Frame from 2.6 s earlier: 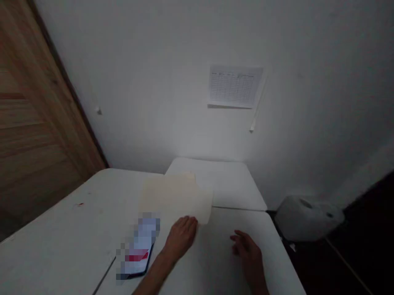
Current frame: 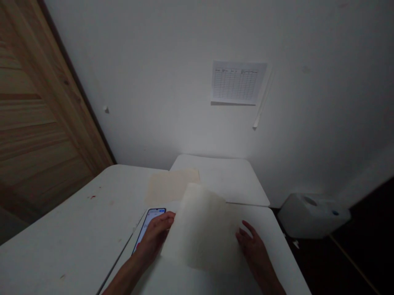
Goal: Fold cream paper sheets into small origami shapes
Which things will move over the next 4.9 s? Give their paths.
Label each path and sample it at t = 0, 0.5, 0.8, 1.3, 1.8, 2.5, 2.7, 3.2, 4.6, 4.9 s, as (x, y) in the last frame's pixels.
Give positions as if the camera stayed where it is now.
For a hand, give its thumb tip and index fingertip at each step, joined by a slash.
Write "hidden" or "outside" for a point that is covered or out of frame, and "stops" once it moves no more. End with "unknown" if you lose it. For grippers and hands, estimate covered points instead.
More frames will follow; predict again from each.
cream paper sheet: (202, 230) (212, 245) (214, 245) (212, 245) (215, 245) (211, 245) (211, 244) (210, 246) (216, 246) (216, 248)
left hand: (177, 219)/(177, 225) (188, 227)/(184, 219) (220, 251)/(225, 231) (226, 255)/(230, 230) (204, 244)/(205, 222) (204, 244)/(204, 222) (204, 244)/(203, 221) (200, 244)/(199, 221) (206, 241)/(205, 234) (197, 225)/(196, 215)
right hand: (239, 232)/(241, 222) (243, 237)/(247, 226) (243, 237)/(246, 226) (243, 240)/(246, 231) (244, 239)/(244, 228) (208, 238)/(209, 220) (214, 238)/(216, 220) (226, 238)/(229, 219) (241, 240)/(241, 229) (241, 236)/(240, 222)

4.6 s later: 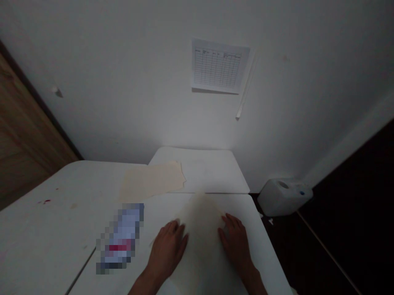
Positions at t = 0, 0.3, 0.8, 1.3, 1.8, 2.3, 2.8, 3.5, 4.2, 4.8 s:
cream paper sheet: (197, 238) (197, 240) (195, 241) (196, 231) (197, 238) (197, 247) (195, 250) (194, 241) (203, 220) (201, 246)
left hand: (186, 235)/(186, 227) (178, 220)/(176, 210) (180, 221)/(179, 225) (178, 219)/(176, 221) (177, 222)/(178, 221) (173, 225)/(177, 226) (183, 221)/(186, 216) (187, 218)/(187, 217) (197, 221)/(199, 223) (188, 219)/(186, 217)
right hand: (222, 228)/(222, 218) (222, 224)/(221, 211) (222, 219)/(225, 207) (217, 220)/(217, 222) (219, 222)/(220, 224) (223, 217)/(216, 219) (212, 230)/(210, 220) (213, 227)/(213, 219) (220, 212)/(219, 201) (206, 228)/(209, 215)

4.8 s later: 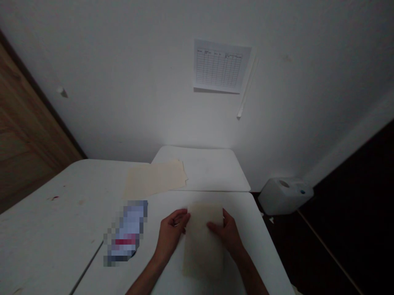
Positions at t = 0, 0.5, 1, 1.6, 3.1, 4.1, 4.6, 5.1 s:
cream paper sheet: (204, 240) (205, 248) (206, 253) (206, 254) (201, 256) (202, 256) (202, 255) (197, 248)
left hand: (191, 215)/(190, 213) (191, 215)/(189, 216) (191, 218)/(190, 220) (190, 217)/(189, 220) (188, 219)/(186, 221) (189, 218)/(187, 221) (187, 218)/(186, 220) (185, 214)/(186, 216)
right hand: (209, 224)/(212, 211) (209, 228)/(209, 217) (209, 221)/(211, 215) (209, 222)/(211, 216) (215, 215)/(215, 216) stops

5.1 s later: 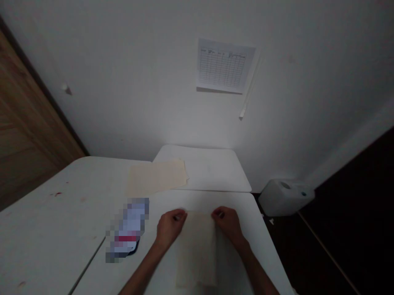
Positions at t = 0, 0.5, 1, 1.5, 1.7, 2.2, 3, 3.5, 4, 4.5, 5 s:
cream paper sheet: (197, 247) (197, 249) (196, 249) (197, 247) (197, 247) (197, 247) (199, 244) (198, 244) (198, 244) (199, 243) (200, 232)
left hand: (186, 213)/(186, 215) (184, 215)/(185, 218) (186, 215)/(185, 219) (186, 215)/(185, 219) (186, 215)/(185, 219) (186, 215)/(185, 219) (186, 214)/(184, 218) (185, 213)/(184, 217) (185, 213)/(184, 218) (196, 238)/(201, 235) (202, 274)/(212, 251)
right hand: (214, 215)/(213, 215) (215, 214)/(213, 215) (214, 218)/(210, 219) (214, 230)/(210, 219) (214, 237)/(211, 221) (215, 250)/(212, 226) (216, 267)/(211, 232) (220, 277)/(212, 232) (221, 281)/(210, 225) unknown

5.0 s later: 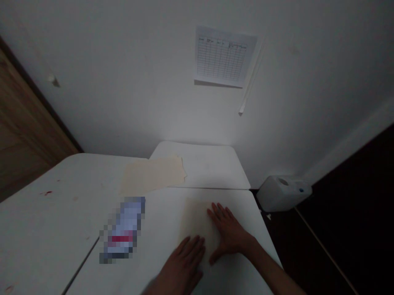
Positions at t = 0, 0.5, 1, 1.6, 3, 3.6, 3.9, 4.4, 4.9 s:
cream paper sheet: (198, 230) (199, 230) (199, 230) (199, 230) (200, 230) (203, 223) (201, 221) (200, 221) (195, 220)
left hand: (200, 273)/(210, 250) (191, 286)/(198, 255) (183, 273)/(189, 256) (204, 228)/(206, 211) (192, 227)/(196, 210) (194, 250)/(199, 230) (188, 233)/(189, 220) (197, 223)/(203, 208) (187, 225)/(188, 208)

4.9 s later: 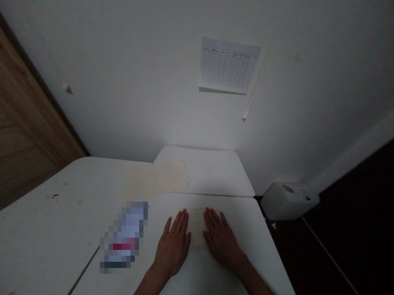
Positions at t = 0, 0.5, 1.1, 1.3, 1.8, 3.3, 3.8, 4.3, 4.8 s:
cream paper sheet: (198, 229) (197, 228) (197, 228) (197, 228) (200, 228) (201, 234) (199, 234) (201, 236) (201, 245)
left hand: (189, 234)/(191, 215) (185, 233)/(185, 214) (189, 236)/(187, 215) (190, 238)/(186, 215) (192, 251)/(195, 238) (190, 226)/(188, 230) (188, 226)/(187, 230) (187, 229)/(188, 229) (183, 230)/(187, 230)

